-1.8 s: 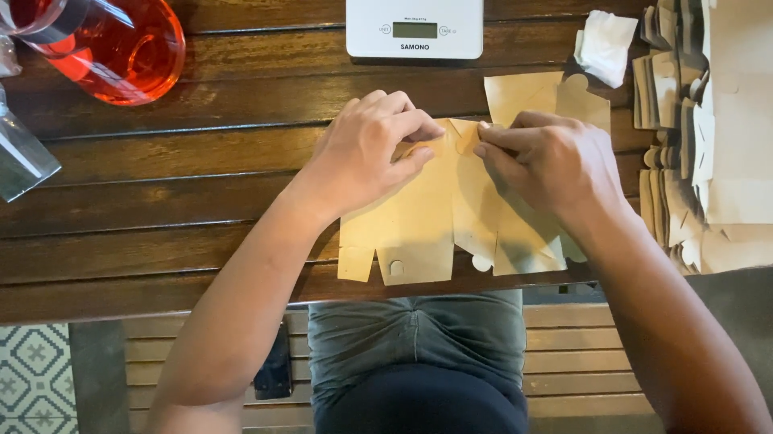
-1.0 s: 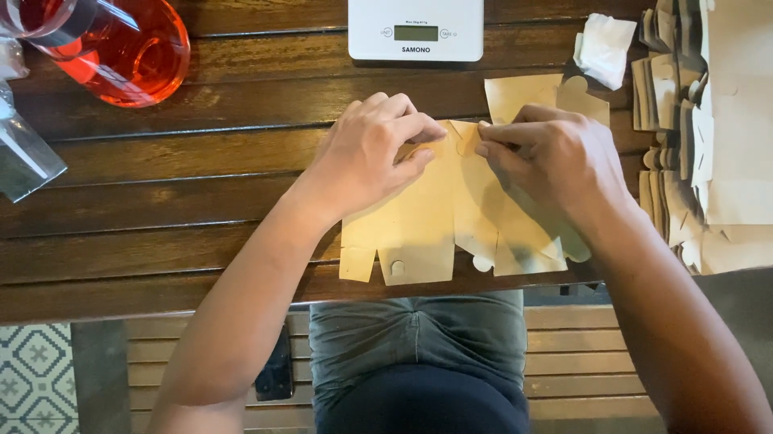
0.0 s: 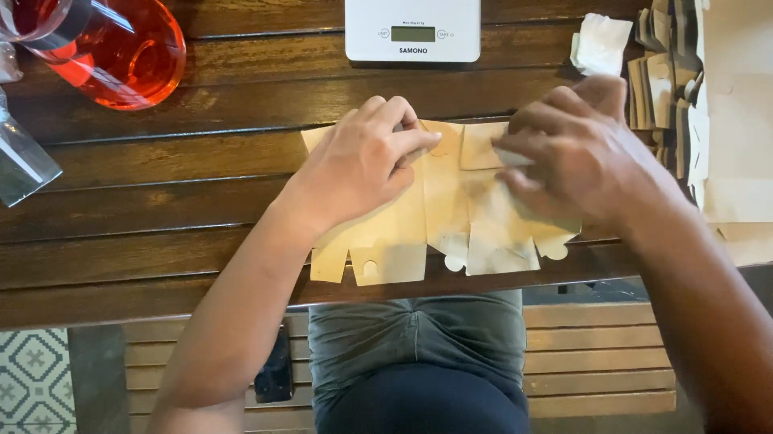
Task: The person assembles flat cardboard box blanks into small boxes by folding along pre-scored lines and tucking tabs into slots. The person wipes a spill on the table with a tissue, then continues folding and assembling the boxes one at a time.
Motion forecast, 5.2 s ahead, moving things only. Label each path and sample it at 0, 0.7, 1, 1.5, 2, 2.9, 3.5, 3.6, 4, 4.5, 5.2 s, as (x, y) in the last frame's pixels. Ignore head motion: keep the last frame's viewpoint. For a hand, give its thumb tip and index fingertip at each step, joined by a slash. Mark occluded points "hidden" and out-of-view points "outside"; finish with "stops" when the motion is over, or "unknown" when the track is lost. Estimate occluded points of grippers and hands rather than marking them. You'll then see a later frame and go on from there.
left hand: (406, 157)/(433, 137) (424, 160)/(465, 148) (427, 163)/(462, 153) (434, 162)/(466, 154) (431, 166)/(462, 154) (433, 169)/(460, 172) stops
right hand: (504, 173)/(495, 152) (491, 156)/(486, 133) (493, 161)/(487, 131) (481, 156)/(469, 127) (485, 159)/(471, 130) (506, 154)/(501, 127) (523, 155)/(518, 123) (528, 153)/(523, 123) (478, 155)/(465, 131) (475, 159)/(465, 127) (524, 165)/(538, 89)

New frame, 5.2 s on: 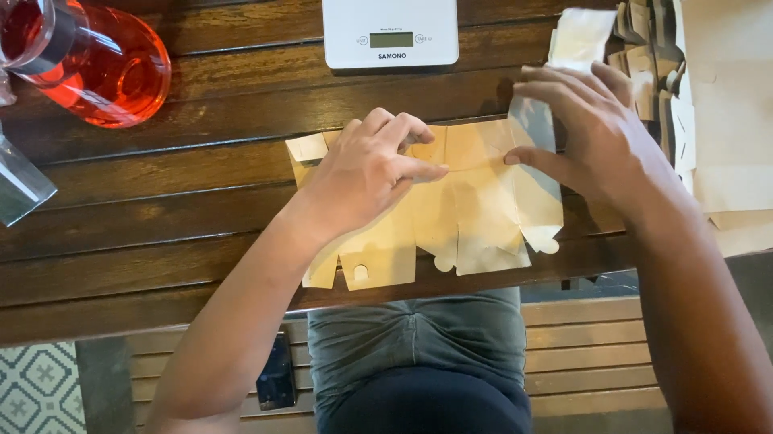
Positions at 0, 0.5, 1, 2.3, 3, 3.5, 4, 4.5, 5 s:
right hand: (506, 164)/(515, 88) (512, 164)/(526, 77) (510, 163)/(526, 88) (519, 137)/(522, 119) (534, 135)/(525, 123) (531, 142)/(521, 122) (521, 140)/(516, 123) (523, 141)/(515, 120) (525, 147)/(518, 123)

